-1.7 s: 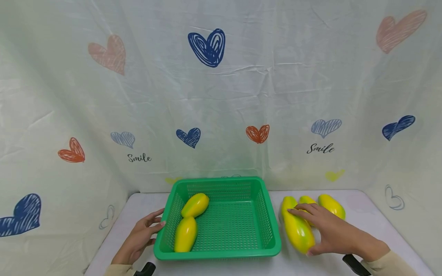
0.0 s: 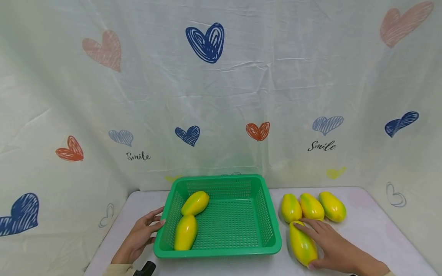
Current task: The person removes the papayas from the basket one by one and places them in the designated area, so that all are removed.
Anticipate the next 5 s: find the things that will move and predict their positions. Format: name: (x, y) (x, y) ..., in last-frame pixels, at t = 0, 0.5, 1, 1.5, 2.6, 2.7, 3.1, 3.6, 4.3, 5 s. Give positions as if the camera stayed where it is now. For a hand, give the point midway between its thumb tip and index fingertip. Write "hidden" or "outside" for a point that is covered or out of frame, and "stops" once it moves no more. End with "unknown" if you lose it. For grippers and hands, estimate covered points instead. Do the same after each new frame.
right hand: (298, 250) (298, 248) (298, 240) (278, 225) (227, 220) (223, 221) (210, 225) (197, 230) (187, 235) (182, 240)

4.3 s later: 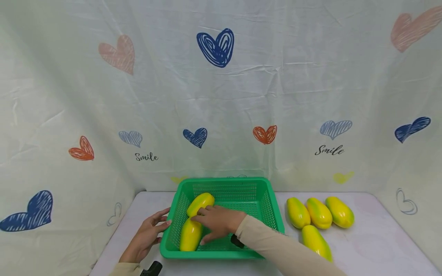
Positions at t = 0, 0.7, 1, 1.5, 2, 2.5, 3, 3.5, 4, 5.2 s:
yellow papaya: (191, 235) (192, 234) (192, 234) (195, 236) (206, 234) (227, 221) (248, 213) (273, 209) (293, 212) (329, 222)
right hand: (193, 236) (188, 241) (188, 243) (191, 243) (201, 238) (222, 225) (243, 217) (269, 213) (289, 216) (328, 230)

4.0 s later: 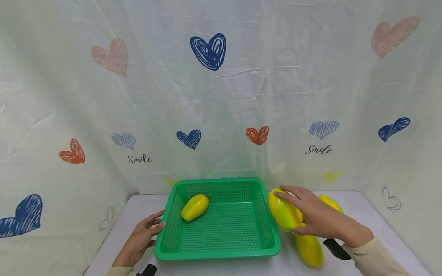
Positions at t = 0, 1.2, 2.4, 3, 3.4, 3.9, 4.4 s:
yellow papaya: (285, 211) (320, 220) (332, 240) stops
right hand: (281, 215) (320, 228) (333, 248) (331, 251) (330, 250) (330, 249) (321, 239)

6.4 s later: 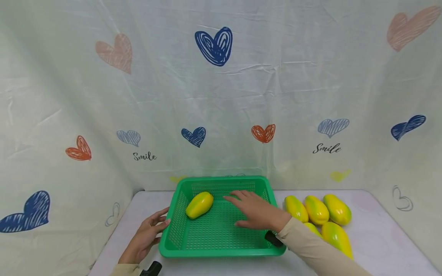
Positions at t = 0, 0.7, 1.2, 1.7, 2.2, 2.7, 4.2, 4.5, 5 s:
yellow papaya: (200, 205) (200, 205) (200, 205) (198, 206) (195, 214) (196, 218) (237, 206) (245, 206) (263, 204)
right hand: (227, 213) (210, 212) (204, 209) (198, 210) (189, 219) (192, 223) (232, 212) (242, 211) (259, 211)

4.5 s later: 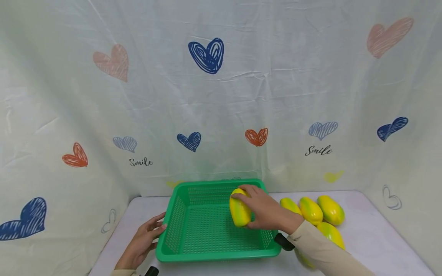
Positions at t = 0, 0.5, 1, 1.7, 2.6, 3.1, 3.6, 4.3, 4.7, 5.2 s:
yellow papaya: (240, 208) (257, 206) (273, 208) (300, 210) (343, 223) (355, 230) (357, 239) (354, 243) stops
right hand: (237, 213) (254, 213) (271, 213) (298, 217) (342, 232) (354, 238) (355, 245) stops

